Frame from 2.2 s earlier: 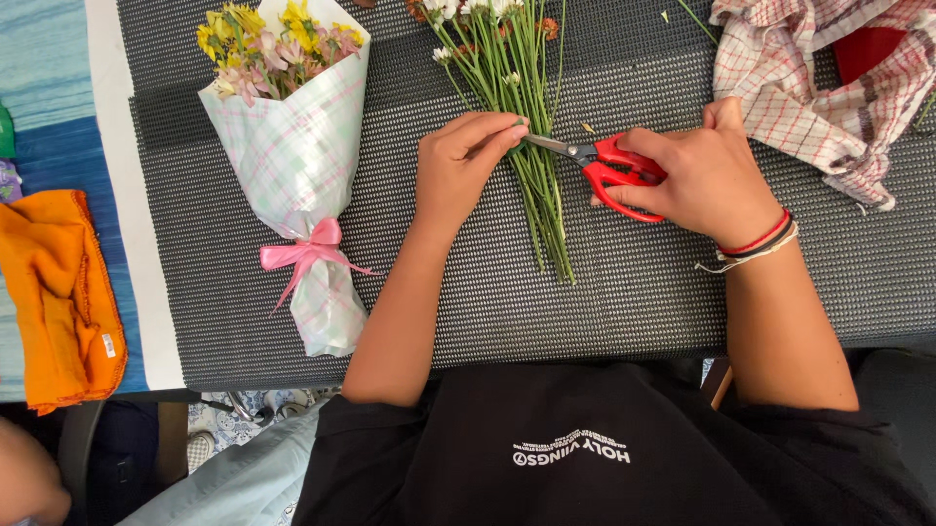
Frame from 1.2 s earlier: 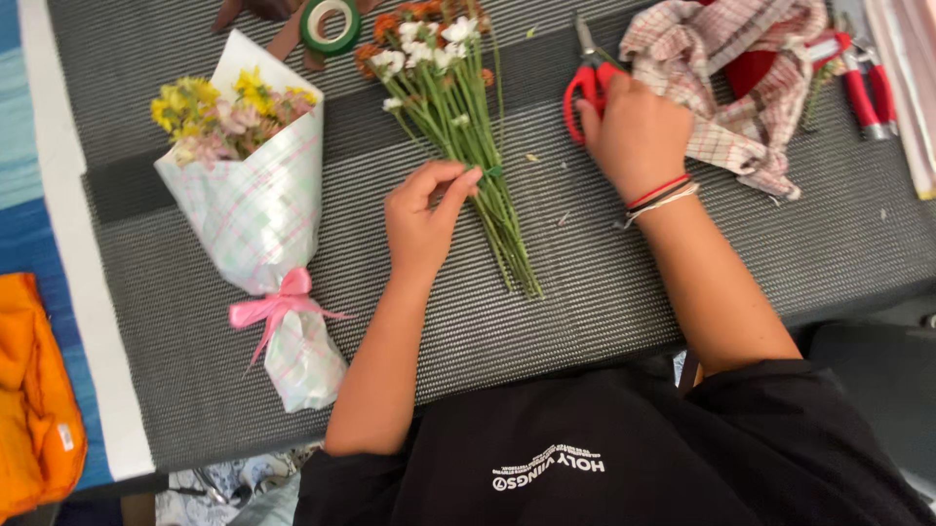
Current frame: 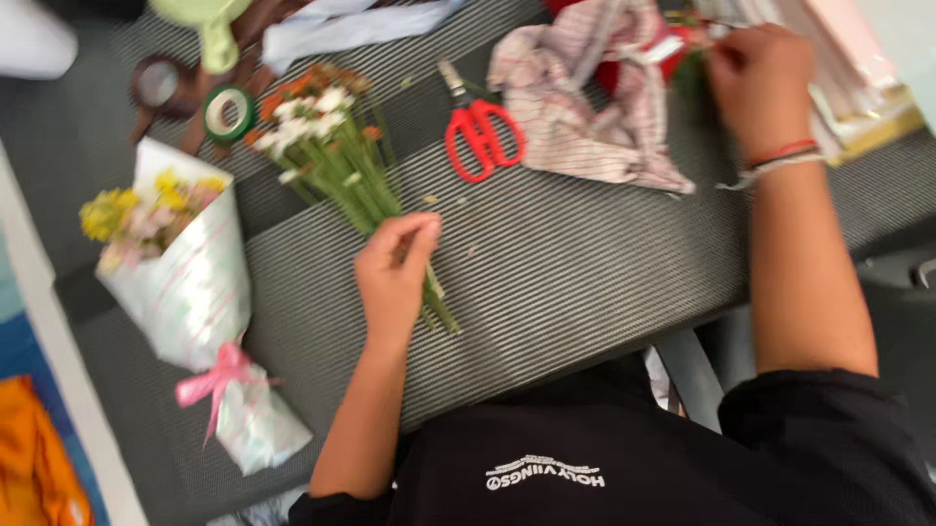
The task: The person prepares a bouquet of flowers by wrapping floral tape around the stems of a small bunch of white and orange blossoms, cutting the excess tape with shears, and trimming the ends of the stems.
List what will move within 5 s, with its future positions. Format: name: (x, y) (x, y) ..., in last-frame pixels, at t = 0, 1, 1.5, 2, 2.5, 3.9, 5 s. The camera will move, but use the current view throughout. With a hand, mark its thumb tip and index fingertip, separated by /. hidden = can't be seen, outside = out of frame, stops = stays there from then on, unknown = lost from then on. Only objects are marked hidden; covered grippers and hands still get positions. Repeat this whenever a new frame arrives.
bunch of white and orange flowers: (366, 193) (333, 199) (290, 170) (295, 165) (293, 156) (278, 154) (216, 226)
left hand: (429, 227)/(430, 218) (342, 223)/(274, 191) (302, 188)/(253, 157) (313, 175)/(287, 145) (337, 203)/(319, 157) (350, 210)/(343, 166) (298, 184)/(284, 174)
right hand: (713, 54)/(715, 56) (369, 228)/(369, 198) (324, 189)/(325, 157) (335, 207)/(331, 169) (396, 203)/(376, 184) (363, 240)/(351, 213) (479, 149)/(509, 127)

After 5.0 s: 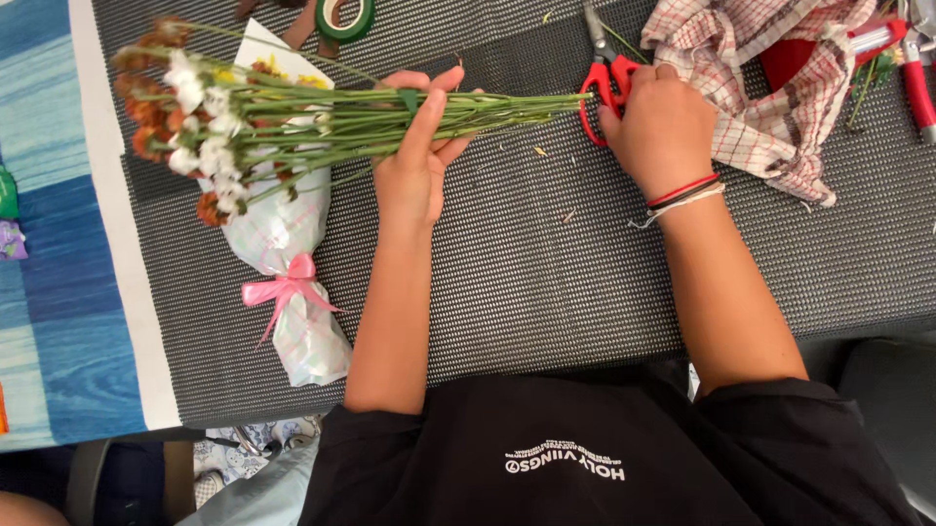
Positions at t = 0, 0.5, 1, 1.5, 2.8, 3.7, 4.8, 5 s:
bunch of white and orange flowers: (344, 123) (316, 166) (315, 168) (316, 170) (313, 177) (312, 174) (328, 174) (318, 183)
red-handled scissors: (607, 73) (569, 169) (549, 171) (548, 170) (544, 172) (548, 174) (616, 93) (591, 119)
left hand: (437, 97)/(424, 82) (401, 129)/(388, 136) (393, 130)/(380, 141) (396, 132)/(380, 144) (404, 136)/(389, 148) (414, 136)/(397, 150) (414, 144)/(401, 146) (392, 140)/(378, 151)
right hand: (602, 107)/(642, 90) (553, 212)/(568, 183) (531, 214)/(548, 189) (540, 201)/(545, 190) (541, 189)/(538, 205) (546, 178)/(536, 208) (561, 133)/(579, 105) (575, 137)/(568, 142)

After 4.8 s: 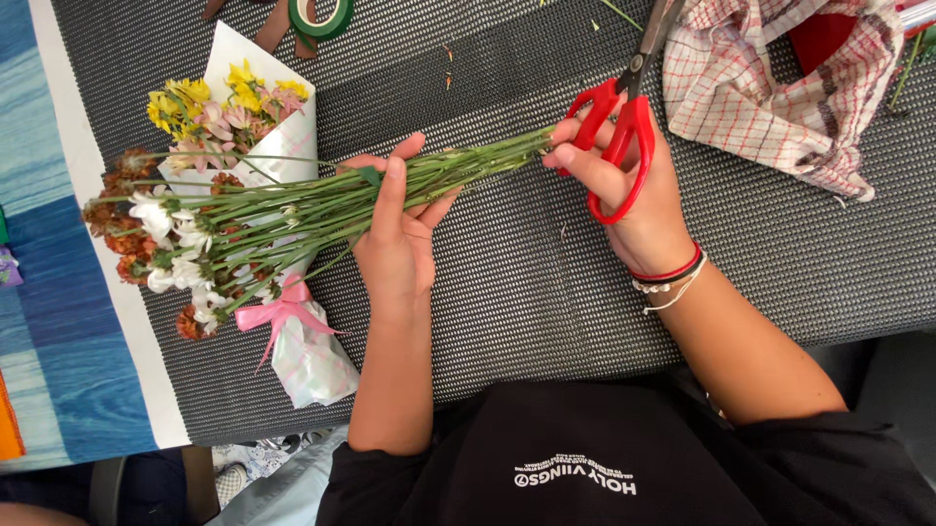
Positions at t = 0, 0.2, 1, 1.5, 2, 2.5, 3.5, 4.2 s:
bunch of white and orange flowers: (304, 207) (295, 217) (291, 221) (288, 224) (289, 222) (290, 223) (352, 155) (480, 150)
red-handled scissors: (622, 110) (594, 138) (552, 198) (548, 198) (549, 197) (550, 198) (617, 114) (589, 165)
left hand: (397, 167)/(384, 169) (373, 163)/(360, 175) (360, 167)/(347, 181) (362, 169)/(348, 182) (365, 167)/(350, 179) (368, 167)/(352, 179) (479, 212)/(467, 206) (533, 277)/(557, 198)
right hand: (561, 149)/(580, 115) (576, 153)/(569, 154) (556, 205)/(537, 216) (552, 203)/(533, 219) (554, 199)/(536, 215) (545, 203)/(539, 223) (607, 149)/(643, 109) (498, 203)/(488, 180)

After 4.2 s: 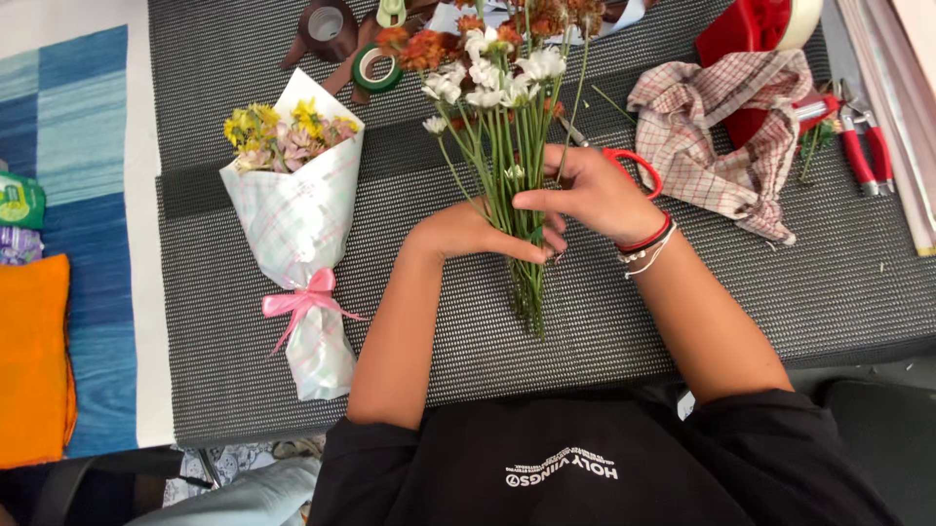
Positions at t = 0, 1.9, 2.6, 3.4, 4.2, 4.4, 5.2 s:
bunch of white and orange flowers: (512, 164) (422, 187) (433, 187) (401, 211) (414, 207) (411, 211) (407, 212)
red-handled scissors: (603, 158) (603, 158) (609, 155) (707, 193) stops
red and white checked cloth: (714, 134) (523, 127) (515, 148) (515, 148) (623, 125) (509, 148) (562, 139)
left hand: (546, 264)/(565, 209) (468, 240)/(467, 179) (474, 234)/(473, 187) (443, 255)/(442, 206) (455, 257)/(452, 197) stops
right hand: (522, 205)/(515, 187) (495, 98)/(456, 92) (589, 204)/(618, 143) (627, 192)/(679, 148) (646, 83)/(621, 83) (500, 121)/(459, 104) (516, 105)/(521, 104)

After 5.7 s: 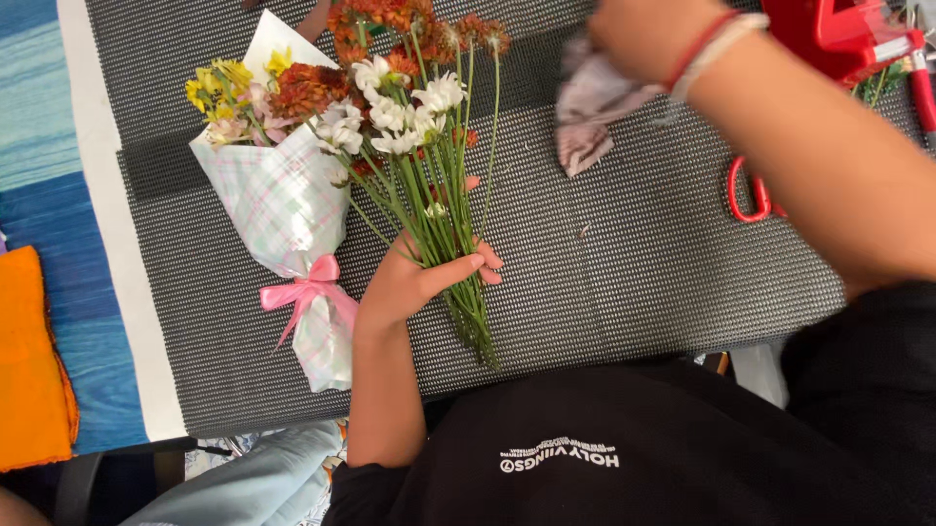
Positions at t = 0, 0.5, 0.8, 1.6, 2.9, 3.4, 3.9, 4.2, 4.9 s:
bunch of white and orange flowers: (431, 202) (438, 182) (460, 171) (450, 177) (473, 175) stops
red and white checked cloth: (597, 99) (558, 156) (626, 144) (635, 86) (633, 12) (633, 83) (654, 12) (633, 19) (757, 19)
left hand: (483, 259)/(477, 184) (491, 240)/(489, 182) (502, 230)/(497, 163) (499, 237)/(490, 163) (514, 238)/(515, 169) stops
right hand: (602, 51)/(593, 48) (565, 181)/(536, 154) (636, 163)/(597, 134) (631, 110)/(628, 82) (660, 16)/outside (663, 100)/(623, 83) (697, 4)/outside (670, 21)/outside (761, 14)/outside

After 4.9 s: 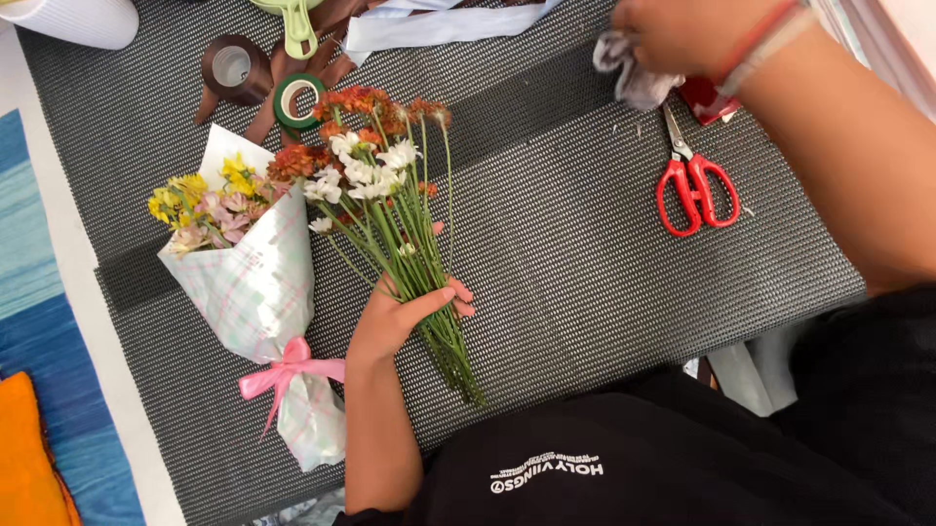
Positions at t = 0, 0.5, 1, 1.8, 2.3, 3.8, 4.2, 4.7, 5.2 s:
bunch of white and orange flowers: (405, 244) (413, 249) (415, 251) (491, 172) (472, 191) (464, 217) (459, 218) stops
red and white checked cloth: (638, 66) (517, 99) (558, 73) (653, 98) stops
left hand: (452, 293)/(448, 235) (460, 299)/(452, 234) (462, 300)/(455, 234) (541, 225)/(530, 159) (490, 226)/(497, 170) (442, 215)/(388, 200) (430, 222)/(378, 192) (419, 225)/(375, 193) (413, 213)/(408, 209)
right hand: (638, 63)/(618, 45) (545, 104)/(521, 79) (581, 72)/(577, 64) (589, 181)/(588, 147) (489, 275)/(481, 261) (485, 228)/(497, 231) (482, 219)/(487, 201) (478, 221)/(483, 203) (472, 213)/(483, 188)

